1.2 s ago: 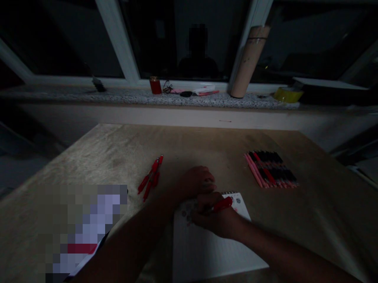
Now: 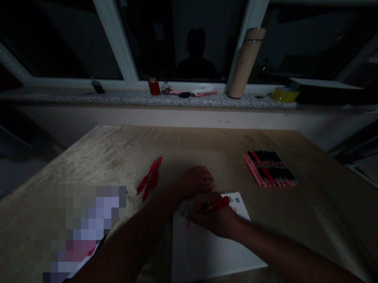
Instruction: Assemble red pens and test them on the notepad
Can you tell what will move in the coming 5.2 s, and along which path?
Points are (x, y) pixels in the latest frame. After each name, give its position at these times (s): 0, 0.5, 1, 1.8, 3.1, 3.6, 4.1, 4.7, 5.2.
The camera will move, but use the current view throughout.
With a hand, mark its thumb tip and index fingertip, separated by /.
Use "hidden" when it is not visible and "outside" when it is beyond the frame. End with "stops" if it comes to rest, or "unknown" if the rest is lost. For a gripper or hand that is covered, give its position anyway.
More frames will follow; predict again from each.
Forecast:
red retractable pen: (216, 205) (214, 208) (214, 207) (219, 191) (215, 159) (219, 168) (267, 162) (264, 165) hidden
left hand: (214, 187)/(211, 184) (213, 186)/(211, 183) (213, 186)/(211, 183) (211, 175)/(209, 181) (200, 160)/(200, 166) (204, 159)/(204, 168) (203, 158)/(205, 166) (201, 159)/(204, 166) (205, 164)/(205, 170)
right hand: (192, 216)/(201, 218) (188, 217)/(196, 219) (189, 219)/(198, 220) (194, 197)/(204, 199) (230, 153)/(226, 158) (221, 170)/(220, 173) (264, 157)/(264, 160) (260, 160)/(266, 165) (251, 153)/(255, 160)

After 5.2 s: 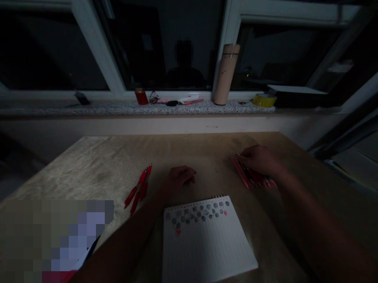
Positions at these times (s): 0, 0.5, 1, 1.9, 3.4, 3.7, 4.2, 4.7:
red retractable pen: (144, 185) (144, 185) (155, 178) (178, 164) (210, 169) (209, 167) (203, 174) (200, 170)
left hand: (194, 171)/(194, 177) (187, 188)/(188, 186) (148, 173)/(149, 173) (173, 152)/(166, 148) (192, 169)/(191, 182) (192, 172)/(189, 183) (186, 170)/(182, 179) (186, 168)/(182, 180)
right hand: (237, 157)/(241, 163) (199, 188)/(204, 193) (199, 189)/(204, 193) (195, 186)/(193, 175) (231, 155)/(220, 169) (226, 155)/(215, 167) (205, 175)/(207, 184) (205, 175)/(202, 170)

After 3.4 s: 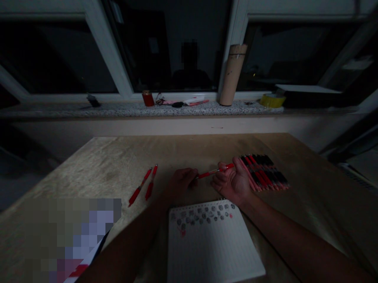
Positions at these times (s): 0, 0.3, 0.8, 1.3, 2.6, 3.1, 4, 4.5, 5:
red retractable pen: (215, 171) (214, 169) (208, 175) (206, 172) (205, 175) (205, 174) (212, 175) stops
red pen grip section: hidden hidden hidden hidden hidden hidden (176, 165) (182, 173) (186, 175)
left hand: (197, 170)/(196, 183) (197, 173)/(194, 184) (192, 171)/(187, 180) (191, 169)/(187, 180) (193, 170)/(188, 182) (190, 169)/(185, 181) (171, 161)/(169, 173) (180, 167)/(174, 178) (185, 168)/(179, 180)
right hand: (237, 157)/(225, 171) (232, 157)/(220, 168) (210, 177)/(212, 185) (210, 176)/(207, 171) (209, 178)/(209, 179) (207, 180)/(206, 177) (215, 177)/(217, 179) stops

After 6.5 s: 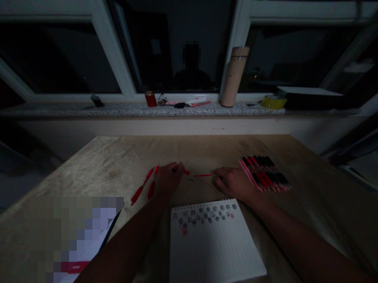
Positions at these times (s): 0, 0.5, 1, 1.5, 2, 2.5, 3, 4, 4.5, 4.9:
red retractable pen: (213, 175) (212, 175) (211, 176) (210, 174) (226, 168) (215, 170) (212, 171) stops
red pen grip section: (185, 171) (186, 171) (186, 172) (186, 172) (186, 172) (186, 171) (186, 172) (186, 172) (198, 177) (201, 178)
red ink refill: (203, 175) (204, 184) stops
left hand: (182, 164)/(176, 177) (182, 164)/(176, 177) (183, 164)/(177, 177) (183, 164)/(177, 177) (183, 165)/(177, 177) (183, 164)/(177, 177) (183, 164)/(177, 177) (184, 164)/(178, 177) (196, 170)/(192, 181) (198, 172)/(194, 183)
right hand: (218, 178)/(213, 176) (219, 182)/(211, 173) (217, 178)/(213, 173) (217, 177)/(209, 171) (228, 170)/(222, 164) (223, 174)/(214, 171) (214, 178)/(213, 179) (218, 177)/(214, 175) (209, 186)/(207, 181) (210, 181)/(211, 186)

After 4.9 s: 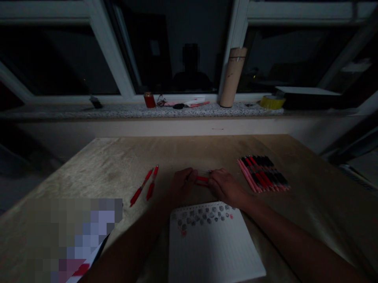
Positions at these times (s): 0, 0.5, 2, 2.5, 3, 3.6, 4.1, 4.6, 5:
right hand: (209, 181)/(210, 186) (215, 172)/(216, 187) (209, 178)/(208, 185) (209, 180)/(207, 182) (209, 178)/(208, 185) (209, 179)/(206, 178) (209, 180)/(208, 178) (212, 178)/(210, 175) (216, 175)/(214, 173)

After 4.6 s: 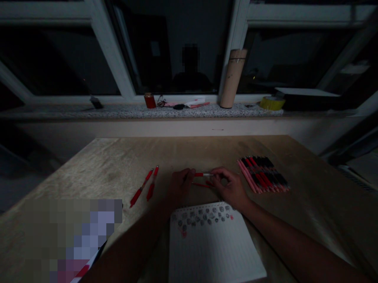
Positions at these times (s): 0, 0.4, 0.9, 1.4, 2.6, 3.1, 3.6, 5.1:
red pen grip section: (198, 175) (197, 173) (197, 173) (199, 178) (199, 184) stops
left hand: (194, 171)/(191, 182) (193, 171)/(191, 181) (192, 170)/(189, 180) (197, 176)/(194, 181) (197, 177)/(195, 180) (172, 159)/(182, 159) (173, 159)/(183, 161) (200, 185)/(199, 183)
right hand: (212, 178)/(211, 176) (216, 176)/(214, 174) (216, 176)/(213, 175) (213, 185)/(208, 183) (228, 163)/(219, 169) (240, 158)/(229, 163) (240, 158)/(229, 163) (209, 184)/(207, 182)

